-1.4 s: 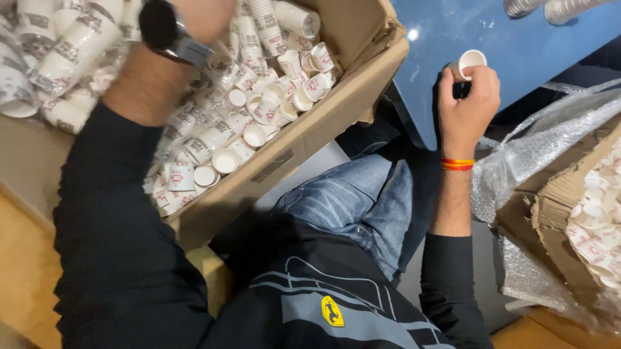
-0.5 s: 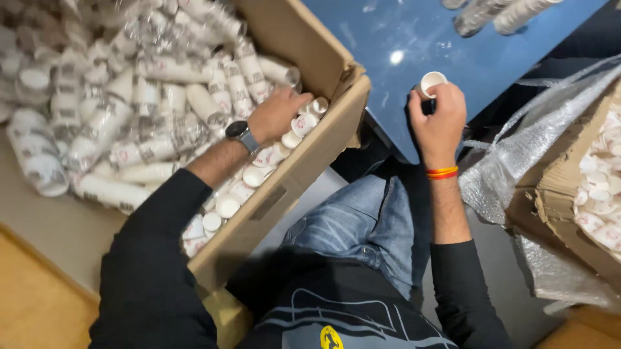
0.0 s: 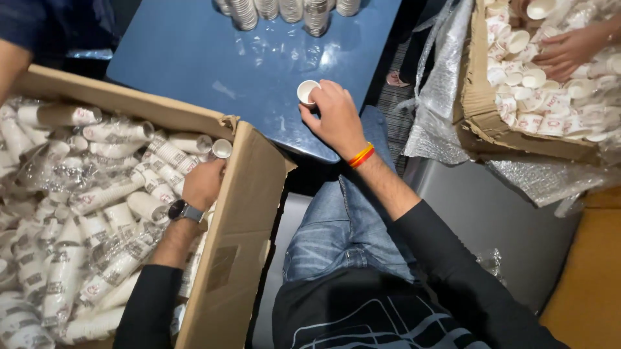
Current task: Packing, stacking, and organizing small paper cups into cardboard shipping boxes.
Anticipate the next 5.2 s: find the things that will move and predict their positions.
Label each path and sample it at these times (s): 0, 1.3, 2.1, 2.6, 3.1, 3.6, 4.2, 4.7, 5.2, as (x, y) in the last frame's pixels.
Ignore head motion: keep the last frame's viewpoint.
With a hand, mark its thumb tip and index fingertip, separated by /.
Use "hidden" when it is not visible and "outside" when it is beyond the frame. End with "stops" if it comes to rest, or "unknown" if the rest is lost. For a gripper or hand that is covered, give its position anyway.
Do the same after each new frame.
white paper cup with red print: (222, 149) (294, 158) (300, 98) hidden hidden hidden hidden hidden hidden
white paper cup with red print: hidden hidden hidden hidden hidden (204, 171) (263, 185) (346, 63) hidden
white paper cup with red print: hidden hidden hidden hidden hidden hidden (233, 188) (276, 80) (297, 77)
left hand: (228, 174)/(228, 166) (292, 111)/(307, 117) (281, 101)/(284, 86) (201, 190)/(195, 190) (220, 185)/(209, 164) (195, 178)/(193, 177) (259, 204)/(253, 185) (293, 68)/(289, 76) (315, 82)/(303, 60)
right hand: (300, 109)/(315, 105) (316, 117)/(319, 99) (315, 107)/(312, 97) (318, 107)/(313, 86) (329, 202)/(329, 198) (335, 208)/(335, 203) (332, 199)/(341, 166) (342, 82)/(347, 73) (309, 111)/(310, 90)

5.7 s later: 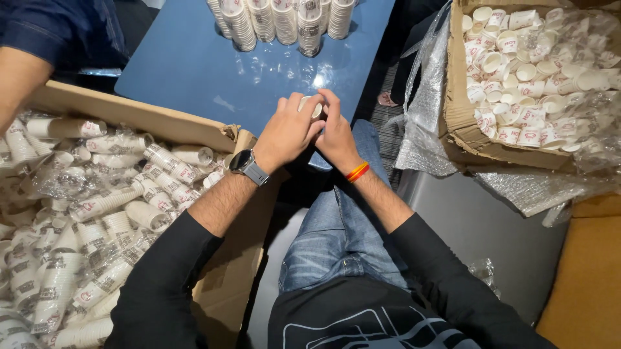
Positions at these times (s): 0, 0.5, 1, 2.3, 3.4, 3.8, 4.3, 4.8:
stack of white paper cups: (311, 109) (311, 111) (311, 119) (308, 129) stops
bunch of nested paper cups: hidden hidden hidden hidden hidden (156, 200) (325, 146) (322, 124)
left hand: (320, 125)/(321, 97) (317, 123)/(310, 91) (319, 135)/(310, 110) (197, 183)/(188, 178) (203, 222)/(207, 217) (161, 219)/(160, 205) (345, 160)/(344, 135) (333, 119)/(332, 103)
right hand: (308, 123)/(323, 88) (305, 126)/(324, 88) (302, 133)/(322, 94) (376, 284)/(354, 272) (453, 316)/(425, 337) (434, 325)/(413, 339) (326, 201)/(340, 180) (337, 161)/(348, 130)

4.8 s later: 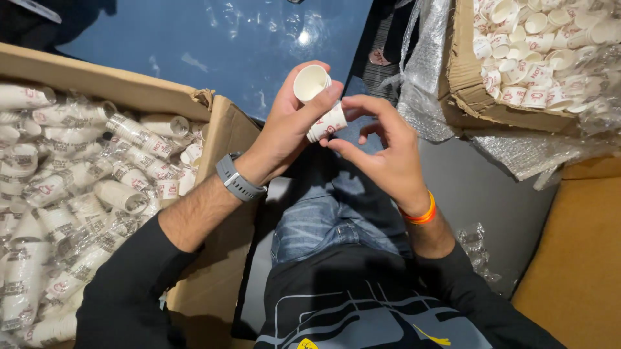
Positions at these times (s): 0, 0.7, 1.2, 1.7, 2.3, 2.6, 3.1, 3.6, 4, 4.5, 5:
bunch of nested paper cups: (316, 95) (320, 99) (357, 140) (311, 100) (253, 67) (267, 72) (261, 71) (290, 93) (282, 96) (271, 85) (279, 92)
white paper cup with red print: hidden hidden hidden (359, 84) (304, 74) (297, 89) hidden hidden hidden hidden hidden
white paper cup with red print: hidden hidden hidden hidden hidden hidden hidden hidden (316, 78) (308, 97) hidden
left hand: (331, 90)/(328, 68) (298, 73)/(320, 85) (352, 133)/(376, 119) (337, 114)/(343, 87) (266, 58)/(255, 40) (277, 64)/(276, 54) (271, 61)/(272, 48) (302, 90)/(302, 63) (306, 97)/(306, 66) (274, 87)/(269, 50) (299, 101)/(291, 68)
right hand: (335, 140)/(348, 103) (348, 149)/(359, 121) (381, 152)/(365, 141) (372, 102)/(372, 89) (315, 91)/(313, 81) (313, 110)/(315, 77) (336, 82)/(333, 71) (315, 111)/(321, 73) (326, 102)/(329, 77) (319, 120)/(306, 103) (334, 95)/(334, 82)

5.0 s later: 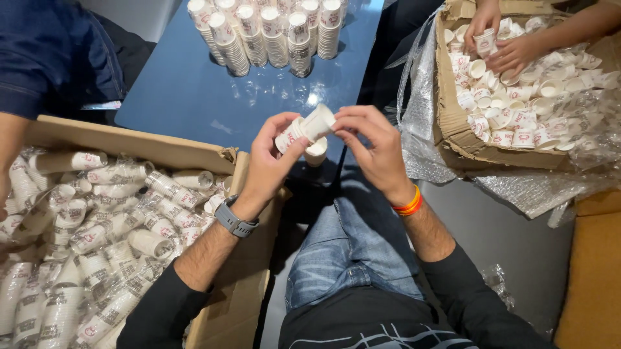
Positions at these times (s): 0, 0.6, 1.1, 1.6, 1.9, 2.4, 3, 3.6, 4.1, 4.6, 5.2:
bunch of nested paper cups: (291, 138) (298, 137) (286, 134) (314, 136) hidden hidden hidden hidden hidden hidden hidden
left hand: (308, 144)/(300, 119) (312, 147)/(303, 118) (298, 135)/(287, 109) (320, 151)/(307, 146) (294, 141)/(277, 112) (186, 183)/(187, 175) (225, 209)/(223, 201) (227, 219)/(229, 205) (222, 214)/(216, 212) (207, 209)/(199, 202) (237, 180)/(260, 169)
right hand: (336, 137)/(334, 127) (320, 153)/(318, 133) (332, 154)/(323, 136) (344, 150)/(349, 134) (338, 162)/(344, 132) (339, 172)/(345, 145) (338, 179)/(340, 160) (329, 192)/(325, 172) (328, 206)/(322, 187) (332, 205)/(326, 188) (273, 211)/(266, 189)

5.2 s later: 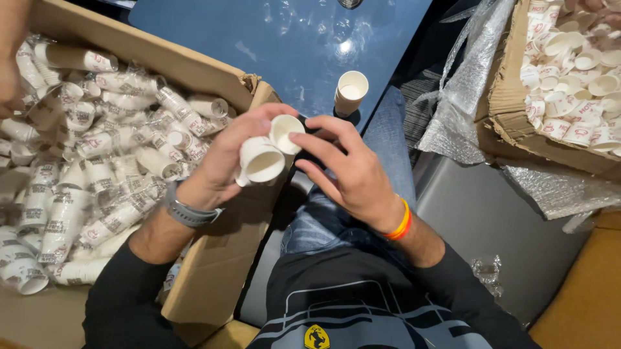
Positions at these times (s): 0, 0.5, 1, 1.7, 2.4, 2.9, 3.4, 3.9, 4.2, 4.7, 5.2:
bunch of white paper cups: (266, 155) (279, 157) (281, 156) (267, 144) (276, 146) (283, 168) (277, 161) (277, 178) (292, 148) (360, 51) hidden
white paper cup with red print: hidden (375, 80) (357, 83) hidden hidden hidden hidden hidden hidden hidden hidden
white paper cup with red print: hidden hidden hidden (301, 137) (355, 81) hidden hidden hidden hidden hidden hidden
white paper cup with red print: hidden hidden hidden hidden hidden (310, 155) (358, 83) hidden hidden hidden hidden
white paper cup with red print: hidden hidden hidden hidden hidden hidden hidden (308, 138) (373, 71) hidden hidden
left hand: (266, 120)/(293, 112) (283, 122)/(311, 121) (283, 123)/(312, 122) (269, 111)/(294, 105) (274, 115)/(301, 111) (291, 137)/(318, 132) (282, 124)/(303, 129) (281, 124)/(304, 129) (290, 146)/(297, 122) (370, 93)/(399, 59) (370, 108)/(401, 77)
right hand: (301, 165)/(300, 138) (372, 109)/(374, 97) (349, 114)/(364, 76) (314, 153)/(320, 147) (358, 104)/(360, 78) (306, 176)/(296, 147) (348, 96)/(349, 62) (319, 133)/(313, 119) (378, 55)/(378, 41) (364, 111)/(393, 53) (352, 107)/(365, 73)

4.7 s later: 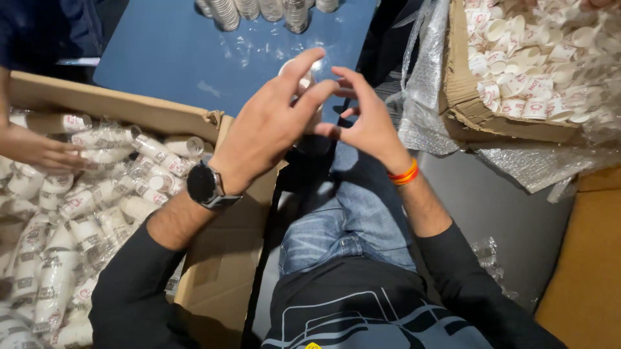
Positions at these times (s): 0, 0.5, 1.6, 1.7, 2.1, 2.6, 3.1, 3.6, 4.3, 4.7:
white paper cup with red print: hidden hidden hidden hidden (269, 267) (297, 228) (318, 71) (306, 87) hidden hidden
left hand: (315, 110)/(330, 77) (323, 122)/(344, 90) (217, 157)/(213, 146) (216, 158)/(211, 148) (211, 156)/(207, 147) (175, 176)/(160, 164) (189, 177)/(190, 171) (228, 180)/(225, 171) (226, 178)/(224, 172) (195, 189)/(191, 186)
right hand: (319, 126)/(334, 70) (312, 123)/(317, 91) (248, 248)/(247, 239) (248, 245)/(247, 239) (275, 274)/(269, 263) (299, 239)/(299, 215) (314, 88)/(327, 80) (325, 112)/(336, 93) (353, 164)/(357, 159) (353, 167)/(357, 162)

